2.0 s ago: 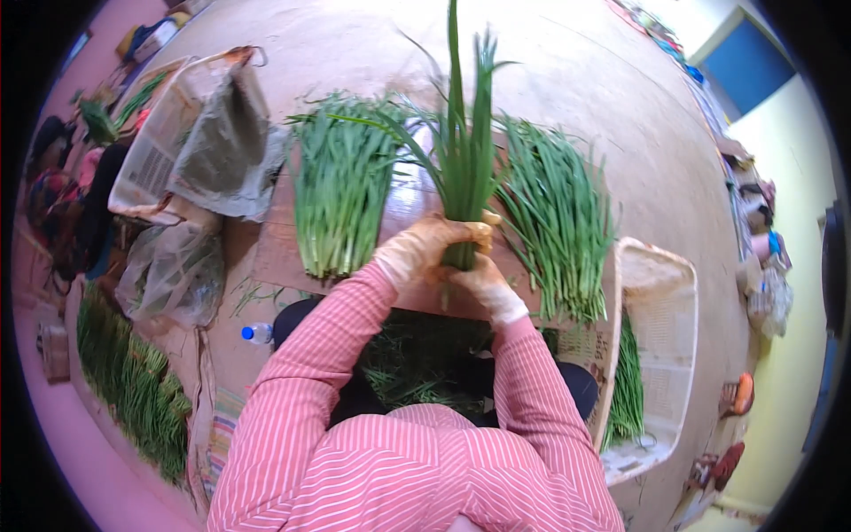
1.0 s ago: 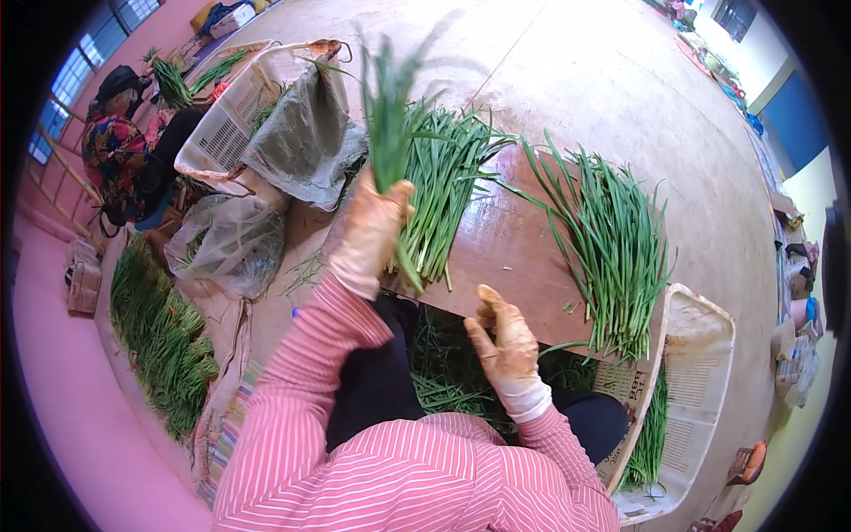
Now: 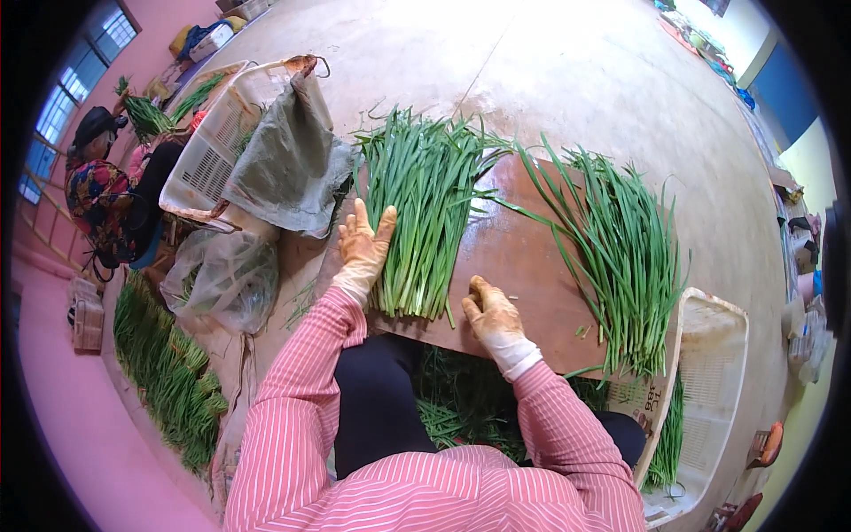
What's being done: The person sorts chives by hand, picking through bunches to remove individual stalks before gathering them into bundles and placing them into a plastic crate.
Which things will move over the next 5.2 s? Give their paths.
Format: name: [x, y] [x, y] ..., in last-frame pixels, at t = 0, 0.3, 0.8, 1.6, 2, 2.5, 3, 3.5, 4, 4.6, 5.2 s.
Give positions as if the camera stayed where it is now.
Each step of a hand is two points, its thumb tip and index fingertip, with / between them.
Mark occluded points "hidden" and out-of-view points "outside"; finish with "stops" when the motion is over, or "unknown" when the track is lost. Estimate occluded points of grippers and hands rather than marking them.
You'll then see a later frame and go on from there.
small bunch of chives: hidden hidden hidden hidden hidden hidden hidden hidden hidden [533, 311] [519, 296]
left hand: [393, 211]/[353, 199] [417, 219]/[365, 197] [426, 236]/[373, 205] [426, 238]/[367, 215] [426, 240]/[371, 215] [416, 242]/[386, 212] [406, 231]/[368, 208] [397, 210]/[366, 186] [489, 252]/[491, 254] [544, 330]/[548, 344] [533, 339]/[535, 332]
right hand: [463, 303]/[474, 279] [438, 299]/[454, 270] [384, 203]/[388, 166] [402, 208]/[400, 182] [401, 208]/[401, 195] [390, 217]/[396, 215] [461, 309]/[467, 293] [454, 297]/[464, 269] [601, 348]/[613, 356] [524, 394]/[529, 399] [530, 373]/[515, 373]

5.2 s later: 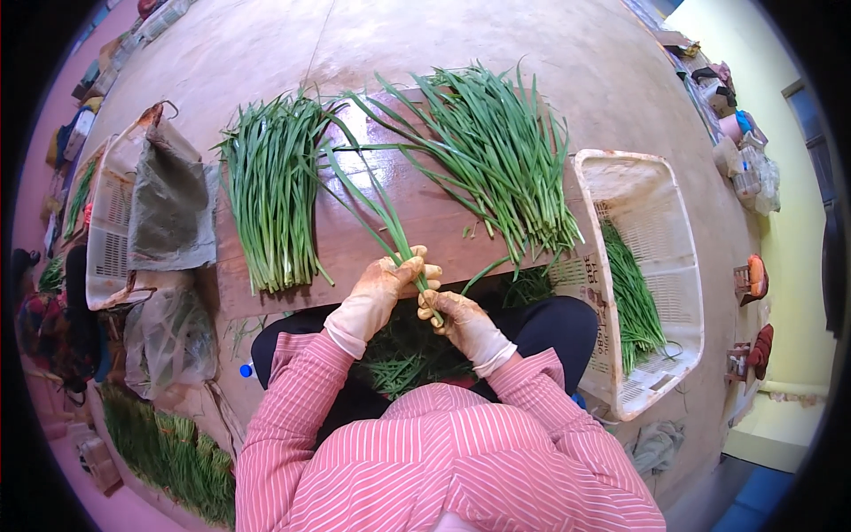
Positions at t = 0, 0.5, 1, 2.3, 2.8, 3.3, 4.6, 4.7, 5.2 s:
small bunch of chives: [390, 226] [365, 219] [383, 226] [389, 225] [360, 218] [354, 208] [360, 206] [362, 204] [391, 214]
left hand: [417, 259]/[423, 252] [385, 235]/[391, 234] [406, 242]/[423, 243] [405, 246]/[424, 248] [378, 228]/[395, 228] [378, 221]/[398, 210] [391, 227]/[403, 234] [398, 230]/[406, 234] [420, 249]/[432, 254]
right hand: [436, 293]/[422, 299] [447, 349]/[461, 347] [458, 261]/[469, 268] [439, 280]/[423, 292] [447, 278]/[470, 278] [456, 244]/[471, 245] [473, 214]/[494, 212] [468, 216]/[490, 213] [426, 274]/[426, 279]

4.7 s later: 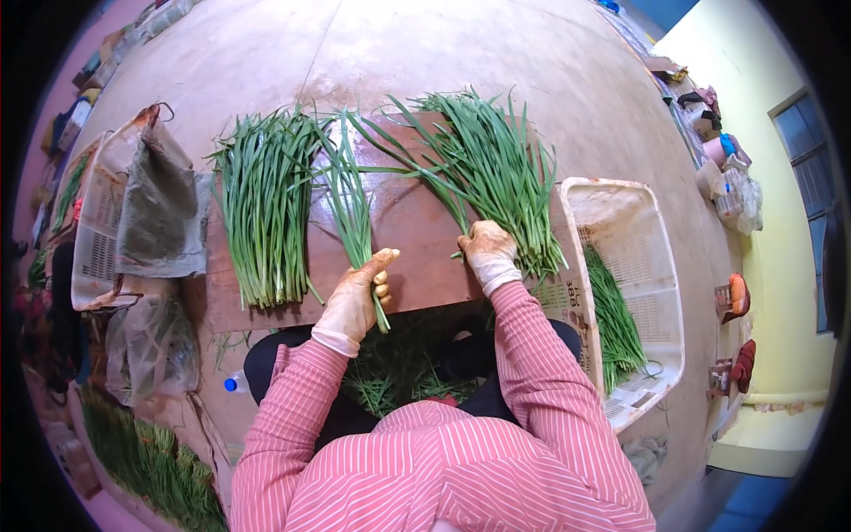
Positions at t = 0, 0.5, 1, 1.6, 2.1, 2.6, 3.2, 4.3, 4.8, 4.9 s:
small bunch of chives: [354, 226] [382, 237] [376, 237] [377, 226] [367, 228] [378, 243] [384, 251] [398, 247] [406, 246] [410, 253]
left hand: [388, 253]/[395, 257] [409, 272]/[419, 277] [402, 262]/[418, 267] [406, 264]/[423, 268] [402, 257]/[416, 256] [399, 281]/[412, 282] [399, 288]/[414, 284] [392, 273]/[405, 275] [418, 261]/[420, 273] [423, 274]/[423, 291]
right hand: [455, 240]/[476, 238] [413, 296]/[413, 301] [413, 310]/[410, 314] [396, 311]/[387, 336] [396, 340]/[394, 350] [397, 339]/[405, 352] [405, 234]/[408, 244] [684, 491]/[679, 485] [463, 340]/[474, 327] [414, 327]/[426, 306]

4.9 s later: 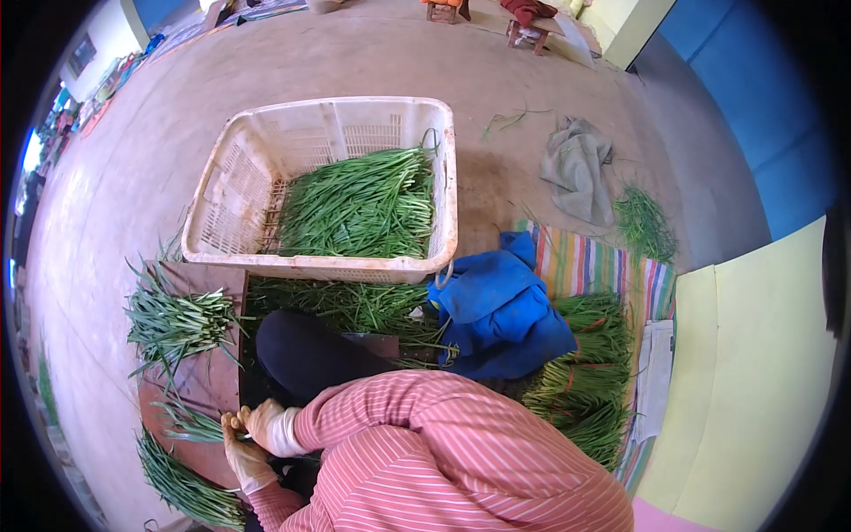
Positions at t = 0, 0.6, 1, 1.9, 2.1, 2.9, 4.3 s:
small bunch of chives: [202, 427] [201, 471] [161, 442] [187, 469] [179, 517] [193, 497] hidden
left hand: [222, 417]/[232, 424] [196, 456]/[194, 442] [185, 447]/[190, 437] [194, 462]/[182, 470] [183, 510]/[176, 518] [191, 490]/[187, 505] [182, 465]/[192, 458]
right hand: [265, 435]/[255, 416] [274, 475]/[271, 464] [235, 451]/[235, 443] [252, 473]/[249, 469] [254, 491]/[233, 485] [265, 450]/[255, 446] [216, 339]/[217, 327]

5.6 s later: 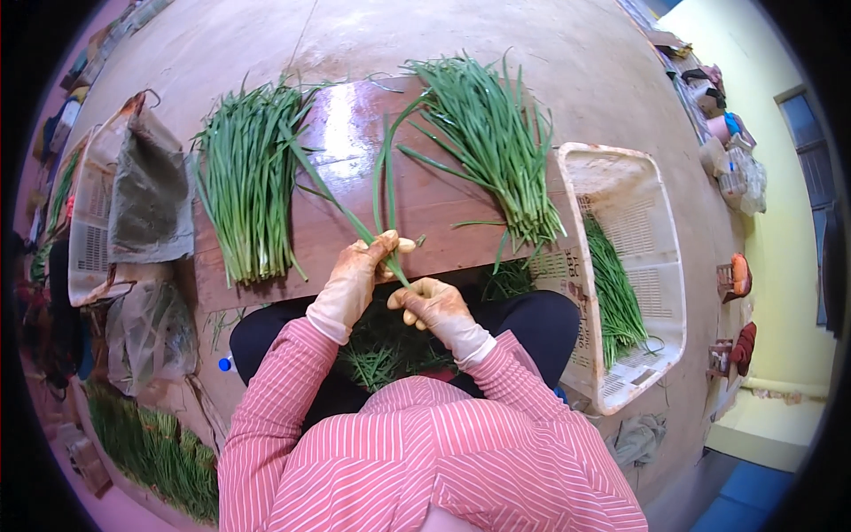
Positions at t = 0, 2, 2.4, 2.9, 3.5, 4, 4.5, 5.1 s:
small bunch of chives: [372, 223] [386, 205] [355, 196] [362, 194] [373, 198] [352, 191] [378, 194] [370, 195]
left hand: [392, 235]/[409, 250] [405, 238]/[413, 250] [376, 211]/[386, 218] [389, 217]/[403, 224] [405, 221]/[419, 230] [382, 212]/[393, 224] [400, 223]/[414, 229] [393, 215]/[408, 223]
right hand: [400, 292]/[400, 301] [408, 276]/[413, 266] [461, 270]/[474, 270] [475, 215]/[494, 212] [441, 240]/[451, 237] [452, 264]/[467, 267] [409, 264]/[416, 259] [424, 266]/[425, 266]

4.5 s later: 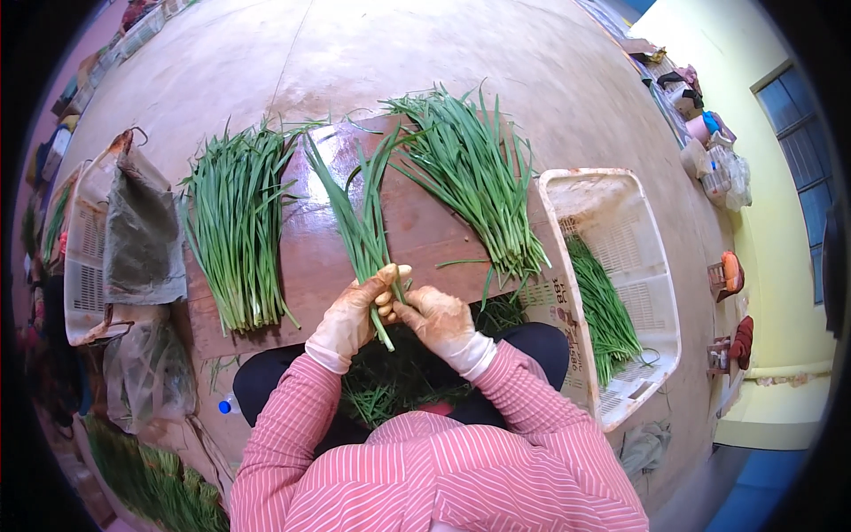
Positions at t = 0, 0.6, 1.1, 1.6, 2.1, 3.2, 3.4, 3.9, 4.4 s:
small bunch of chives: [366, 239] [358, 241] [359, 208] [374, 179] [359, 241] [326, 205] [266, 188] [259, 208] hidden
left hand: [388, 268]/[402, 272] [380, 260]/[396, 266] [397, 249]/[401, 246] [400, 231]/[397, 242] [385, 285]/[400, 296] [279, 265]/[264, 258] [259, 244]/[201, 226] [250, 247]/[213, 236] [271, 253]/[213, 232]
right hand: [399, 307]/[406, 301] [414, 308]/[416, 307] [373, 309]/[375, 273] [376, 296]/[377, 290] [370, 311]/[367, 337] [306, 200]/[312, 210] [250, 187]/[258, 201] [241, 214]/[251, 222] [261, 233]/[270, 188]

